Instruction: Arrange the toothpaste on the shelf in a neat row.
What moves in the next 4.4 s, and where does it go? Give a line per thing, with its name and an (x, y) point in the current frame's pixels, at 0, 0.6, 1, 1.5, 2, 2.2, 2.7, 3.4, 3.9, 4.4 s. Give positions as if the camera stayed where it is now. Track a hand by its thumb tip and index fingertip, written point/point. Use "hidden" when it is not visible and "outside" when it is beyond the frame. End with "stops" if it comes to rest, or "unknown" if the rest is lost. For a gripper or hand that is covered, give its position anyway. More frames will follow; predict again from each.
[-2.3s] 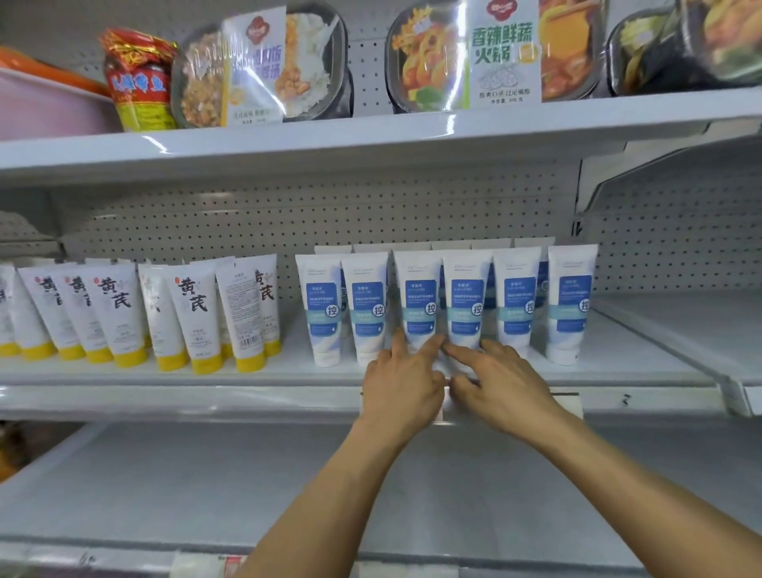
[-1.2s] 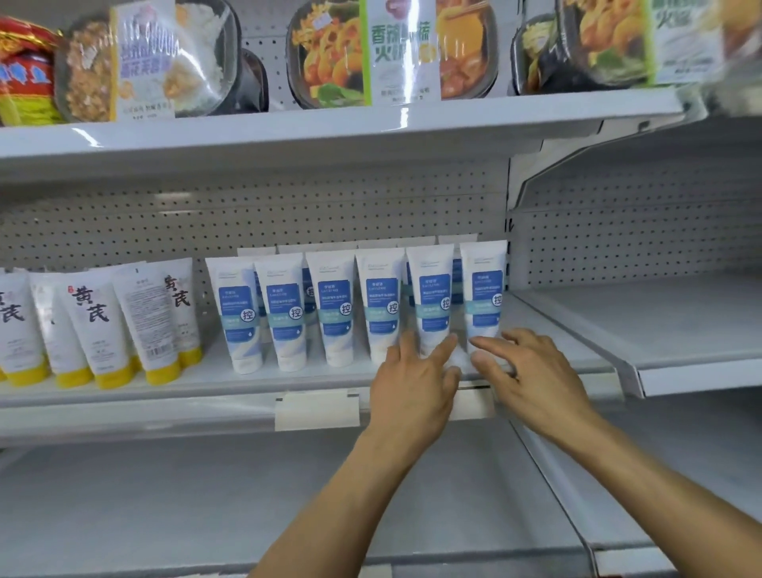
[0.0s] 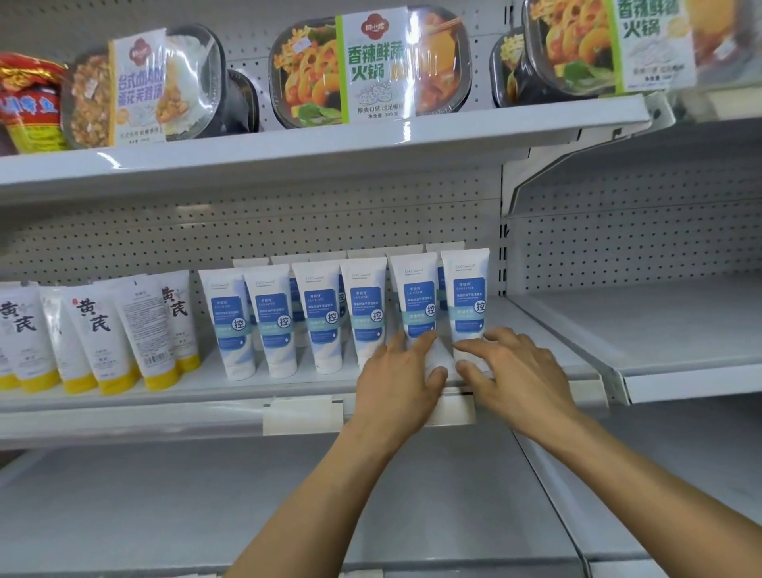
white tube with yellow cap: (179, 318) (179, 318) (170, 314) (158, 308) (147, 302) (165, 297) (160, 296) (155, 293) (144, 291) (91, 287)
white tube with yellow cap: hidden hidden hidden (109, 281) (139, 284) (151, 284) (152, 286) (143, 285) (139, 285) (135, 283)
left hand: (442, 363)/(431, 324) (269, 357)/(279, 332) (26, 340)/(54, 331) (114, 253)/(105, 268) (148, 286)/(157, 284) (161, 280)/(170, 278) (164, 280)/(176, 280) (162, 287)/(166, 284) (160, 288)/(166, 285) (142, 256)/(156, 247)
right hand: (460, 357)/(455, 334) (319, 350)/(316, 323) (106, 315)/(114, 307) (154, 272)/(142, 265) (157, 285)/(159, 287) (177, 281)/(180, 280) (180, 281)/(184, 281) (184, 285)/(190, 284) (184, 287)/(193, 285) (166, 264)/(163, 256)

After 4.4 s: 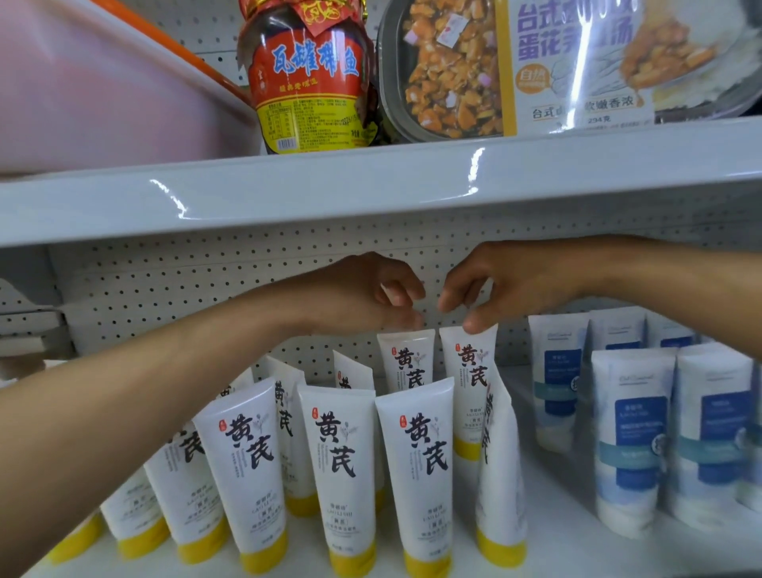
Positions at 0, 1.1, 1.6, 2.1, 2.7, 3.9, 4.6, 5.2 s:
white tube with yellow cap: (500, 467) (503, 461) (515, 467) (496, 468) (523, 469) stops
white tube with yellow cap: (420, 474) (424, 472) (425, 473) (426, 474) (439, 474) stops
left hand: (427, 319)/(428, 301) (452, 435)/(430, 426) (453, 433)/(424, 425) (452, 433)/(427, 423) (463, 431)/(436, 432) (462, 435)/(446, 431) (353, 336)/(386, 329) (356, 377)/(358, 368)
right hand: (457, 329)/(434, 314) (491, 432)/(475, 418) (473, 418)/(468, 408) (481, 420)/(474, 385) (510, 432)/(493, 409) (510, 444)/(487, 416) (449, 326)/(446, 326) (394, 368)/(402, 357)

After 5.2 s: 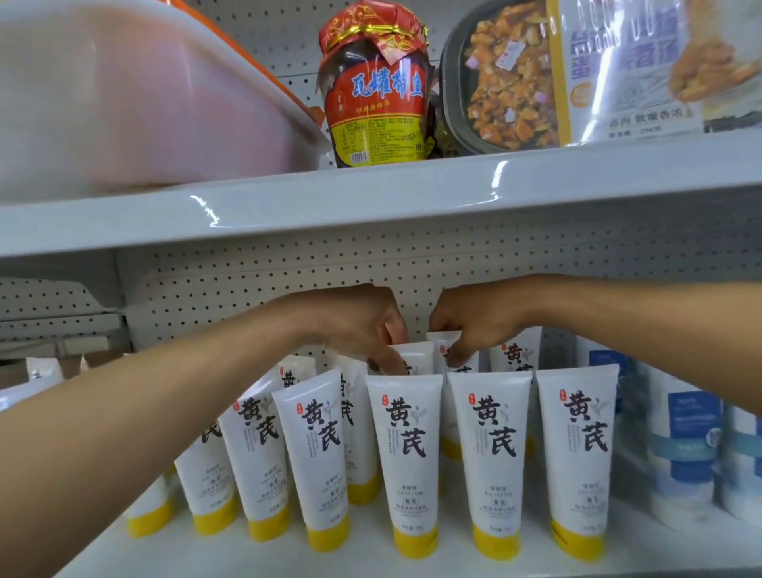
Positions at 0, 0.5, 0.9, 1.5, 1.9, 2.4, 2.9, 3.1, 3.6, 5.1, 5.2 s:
white tube with yellow cap: (317, 459) (317, 459) (317, 459) (317, 459) (317, 459) (317, 459) (317, 459) (317, 459) (317, 459) (335, 462) (336, 462)
white tube with yellow cap: (411, 361) (401, 357) (401, 358) (400, 356) (393, 356) (394, 360) (394, 360) (393, 359) (390, 360) (383, 359) (383, 359)
white tube with yellow cap: (356, 420) (356, 420) (356, 420) (356, 420) (356, 420) (360, 397) (359, 386) (359, 386) (358, 385) hidden hidden
left hand: (410, 370)/(410, 363) (397, 359)/(398, 347) (399, 361)/(399, 347) (402, 358)/(404, 346) (342, 349)/(366, 338) (347, 371)/(354, 362) (347, 364)/(352, 346) (348, 363)/(353, 344) (351, 355)/(364, 344) (331, 423)/(345, 409) (333, 421)/(349, 408)
right hand: (443, 364)/(449, 355) (442, 364)/(433, 357) (441, 365)/(433, 360) (441, 352)/(430, 342) (404, 343)/(392, 325) (389, 360)/(398, 357) (391, 360)/(390, 360) (388, 360)/(387, 360) (387, 359)/(383, 358) (393, 434)/(393, 429) (390, 434)/(392, 428)

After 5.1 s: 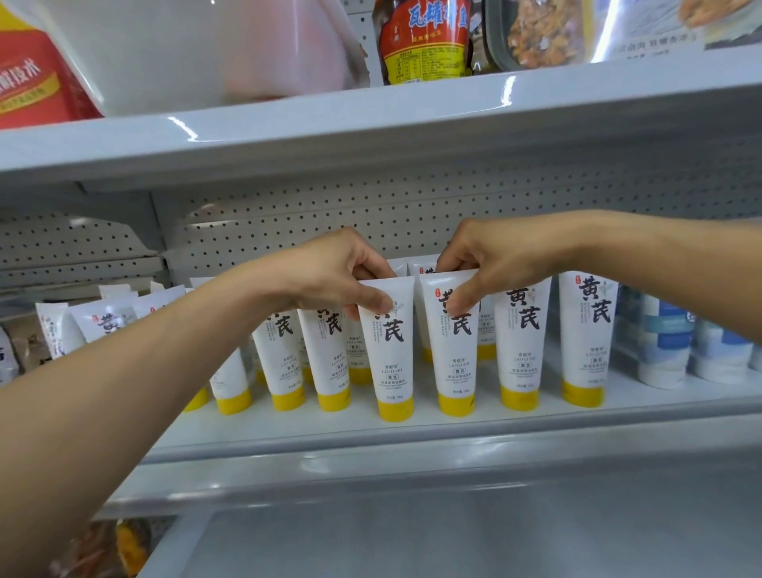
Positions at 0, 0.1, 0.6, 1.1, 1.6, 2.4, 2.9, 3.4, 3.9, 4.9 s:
white tube with yellow cap: (350, 289) (350, 289) (350, 289) (350, 289) (350, 289) (350, 289) (352, 308) (331, 284) (338, 282) (339, 279)
left hand: (393, 308)/(401, 300) (394, 306)/(404, 299) (398, 301)/(406, 289) (324, 258)/(336, 248) (321, 289)/(341, 276) (314, 268)/(324, 267) (345, 282)/(361, 278) (332, 280)/(339, 271) (337, 279)/(345, 273) (338, 282)/(345, 273)
right hand: (444, 312)/(444, 310) (443, 312)/(442, 309) (440, 303)/(437, 296) (398, 252)/(388, 244) (367, 270)/(354, 258) (367, 277)/(361, 277) (374, 281)/(383, 281) stops

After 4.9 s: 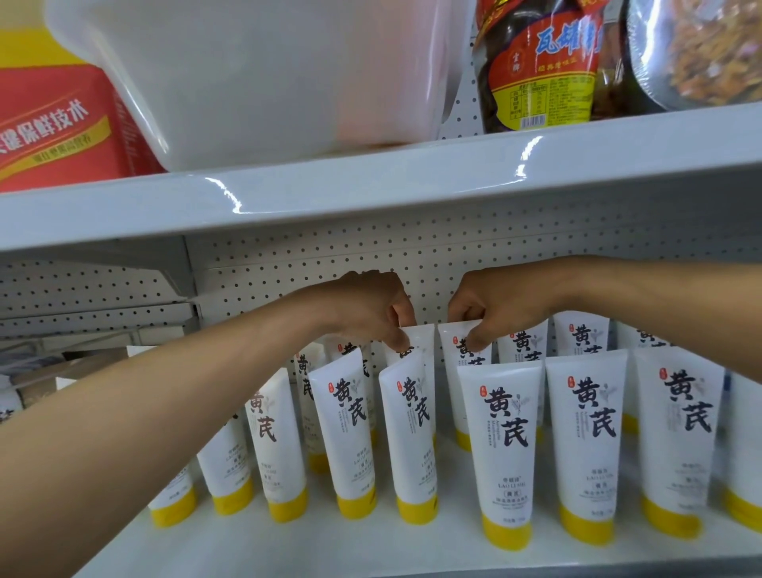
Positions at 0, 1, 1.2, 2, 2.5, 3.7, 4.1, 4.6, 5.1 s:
white tube with yellow cap: (410, 435) (422, 436) (428, 444) (426, 460) (425, 465) (422, 460) (423, 458) stops
white tube with yellow cap: (345, 431) (345, 431) (345, 431) (345, 431) (345, 431) (347, 454) (341, 461) (328, 469) (331, 467)
white tube with yellow cap and brown lettering: (276, 443) (276, 443) (276, 443) (276, 443) (276, 443) (276, 443) (276, 443) (276, 443) (270, 457)
left hand: (411, 348)/(417, 336) (436, 391)/(419, 357) (426, 393)/(423, 383) (422, 394)/(425, 389) (421, 355)/(425, 347) (354, 390)/(355, 382) (353, 394)/(354, 386) (265, 362)/(303, 340) (261, 410)/(281, 405)
right hand: (462, 351)/(459, 348) (477, 427)/(479, 416) (474, 416)/(483, 412) (478, 416)/(489, 413) (456, 389)/(458, 387) (383, 419)/(387, 417) (378, 420)/(377, 419) (326, 390)/(339, 389) (304, 428)/(327, 420)

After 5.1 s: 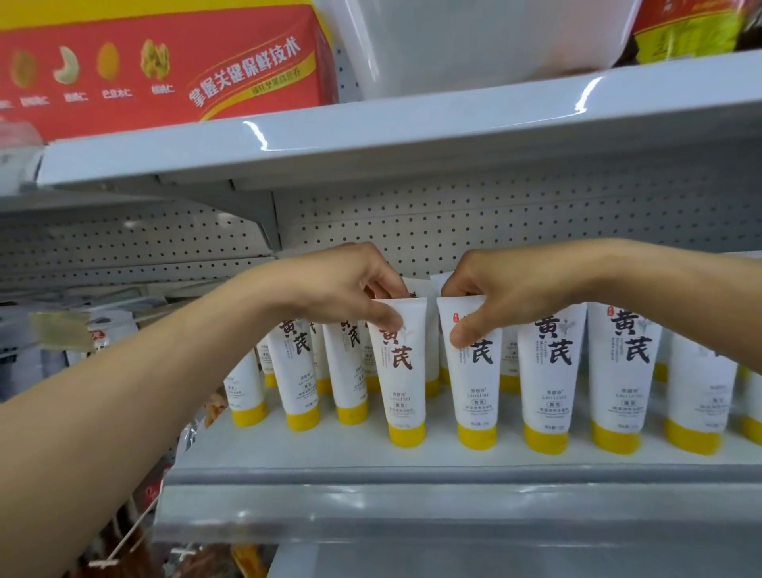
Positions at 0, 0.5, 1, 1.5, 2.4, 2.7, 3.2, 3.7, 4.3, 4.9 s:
white tube with yellow cap: (432, 319) (432, 319) (432, 319) (432, 319) (412, 294) (411, 295) (409, 293) hidden hidden hidden
left hand: (405, 325)/(421, 323) (415, 323)/(429, 322) (422, 327)/(430, 323) (418, 285)/(429, 264) (406, 302)/(405, 289) (406, 302)/(403, 293) (411, 271)/(413, 256) (365, 298)/(351, 266) (343, 328)/(360, 316) (350, 329)/(363, 318)
right hand: (446, 340)/(462, 337) (452, 345)/(465, 341) (452, 346)/(465, 342) (466, 259)/(451, 255) (449, 284)/(444, 288) (448, 284)/(446, 290) (437, 266)/(425, 262) (379, 291)/(382, 298) (378, 351)/(393, 345) (378, 347)/(394, 343)

